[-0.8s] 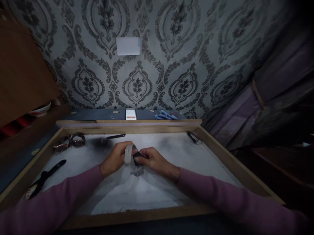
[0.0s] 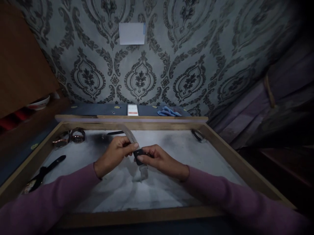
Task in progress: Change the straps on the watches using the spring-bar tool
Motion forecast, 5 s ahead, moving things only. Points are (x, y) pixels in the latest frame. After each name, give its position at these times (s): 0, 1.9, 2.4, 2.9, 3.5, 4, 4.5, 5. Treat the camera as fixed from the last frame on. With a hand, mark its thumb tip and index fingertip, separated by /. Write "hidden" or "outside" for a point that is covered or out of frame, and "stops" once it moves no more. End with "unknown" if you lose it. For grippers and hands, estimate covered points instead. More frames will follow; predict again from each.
long grey perforated watch strap: (128, 133) (145, 125) (137, 126) (135, 125) (134, 126) (137, 123) (145, 126) (141, 124)
left hand: (141, 145)/(135, 152) (145, 171)/(147, 146) (145, 171)/(144, 142) (143, 168)/(141, 140) (144, 167)/(141, 140) (145, 169)/(143, 140) (146, 172)/(151, 146) (146, 172)/(148, 143)
right hand: (137, 157)/(138, 165) (139, 155)/(138, 159) (138, 156)/(145, 161) (147, 143)/(143, 147) (153, 138)/(148, 144) (157, 136)/(151, 147) (141, 152)/(139, 153) (143, 152)/(145, 153)

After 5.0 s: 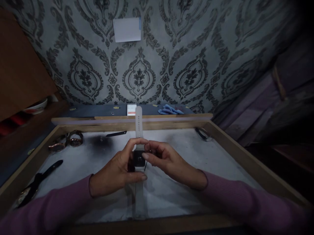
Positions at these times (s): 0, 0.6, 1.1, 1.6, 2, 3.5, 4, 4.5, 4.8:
long grey perforated watch strap: (139, 124) (140, 124) (140, 125) (140, 126) (140, 126) (142, 141) (137, 136) (138, 138) (138, 139)
thin silver spring-bar tool: hidden hidden hidden hidden hidden hidden (145, 156) (147, 151) (147, 149)
left hand: (146, 177)/(147, 144) (146, 177)/(148, 145) (147, 179)/(149, 146) (147, 179)/(149, 145) (146, 178)/(148, 146) (150, 181)/(148, 148) (148, 181)/(144, 150) (149, 181)/(142, 154) (146, 180)/(142, 154)

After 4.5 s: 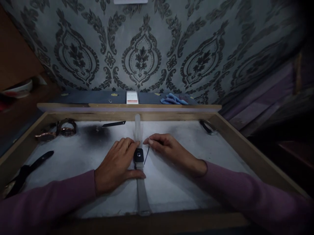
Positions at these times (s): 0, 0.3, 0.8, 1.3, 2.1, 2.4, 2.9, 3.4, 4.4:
thin silver spring-bar tool: (148, 144) (149, 143) (148, 142) (144, 139) stops
right hand: (147, 141)/(144, 146) (148, 136)/(143, 142) (150, 136)/(151, 143) (143, 136)/(145, 143) (142, 139)/(145, 145) (141, 141)/(144, 146) (141, 139)/(145, 145) (142, 138)/(145, 145) (140, 141)/(143, 146)

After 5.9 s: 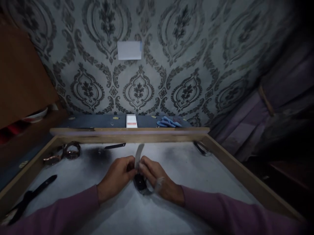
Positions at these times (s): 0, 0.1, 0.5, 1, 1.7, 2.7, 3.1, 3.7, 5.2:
black smartwatch with grey buckle strap: (140, 182) (140, 180) (144, 178) (144, 174) (134, 170) (136, 173) (143, 181) (143, 185) (137, 173)
long grey perforated watch strap: (138, 156) (136, 163) (134, 169) (132, 157) hidden hidden hidden hidden (140, 157)
right hand: (139, 165)/(143, 172) (137, 171)/(142, 171) (137, 186)/(148, 189) (138, 184)/(144, 186) (141, 166)/(142, 178) (148, 168)/(141, 157) (146, 160)/(144, 165) (145, 159)/(141, 166) (143, 162)/(145, 167)

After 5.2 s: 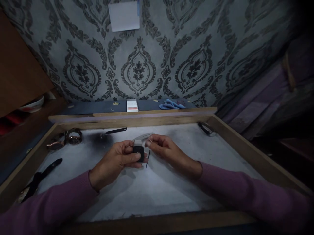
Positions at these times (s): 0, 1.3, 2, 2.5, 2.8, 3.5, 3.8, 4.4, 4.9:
black smartwatch with grey buckle strap: (138, 153) (141, 166) stops
left hand: (146, 155)/(142, 150) (147, 169)/(133, 177) (144, 168)/(130, 176) (137, 173)/(141, 171) (136, 177)/(141, 172) (137, 170)/(136, 176) (137, 171)/(137, 176) (137, 170)/(137, 174) (140, 171)/(140, 173)
right hand: (144, 143)/(146, 148) (139, 163)/(144, 164) (141, 160)/(146, 159) (141, 160)/(146, 159) (140, 160)/(146, 159) (145, 176)/(147, 181) (147, 178)/(147, 186) (145, 187)/(143, 190) (149, 190)/(144, 191)

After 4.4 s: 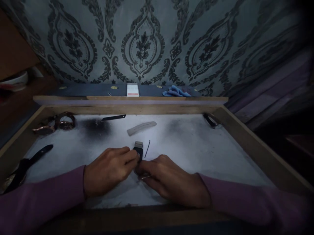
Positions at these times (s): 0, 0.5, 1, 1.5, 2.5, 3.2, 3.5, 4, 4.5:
thin silver spring-bar tool: (145, 178) (148, 183) (149, 182) (150, 181) hidden (150, 144) (146, 144) (149, 149) (149, 142)
left hand: (136, 161)/(135, 164) (139, 163)/(139, 164) (130, 171)/(141, 164) (125, 178)/(140, 164) (120, 181)/(137, 172) (127, 180)/(141, 171) (126, 178)/(141, 170) (130, 180)/(140, 170) (131, 179)/(139, 171)
right hand: (144, 177)/(141, 180) (147, 181)/(142, 181) (146, 179)/(142, 180) (147, 178)/(142, 180) (148, 157)/(141, 158) (148, 135)/(144, 141) (145, 138)/(140, 142) (149, 138)/(151, 148) (144, 145)/(146, 150)

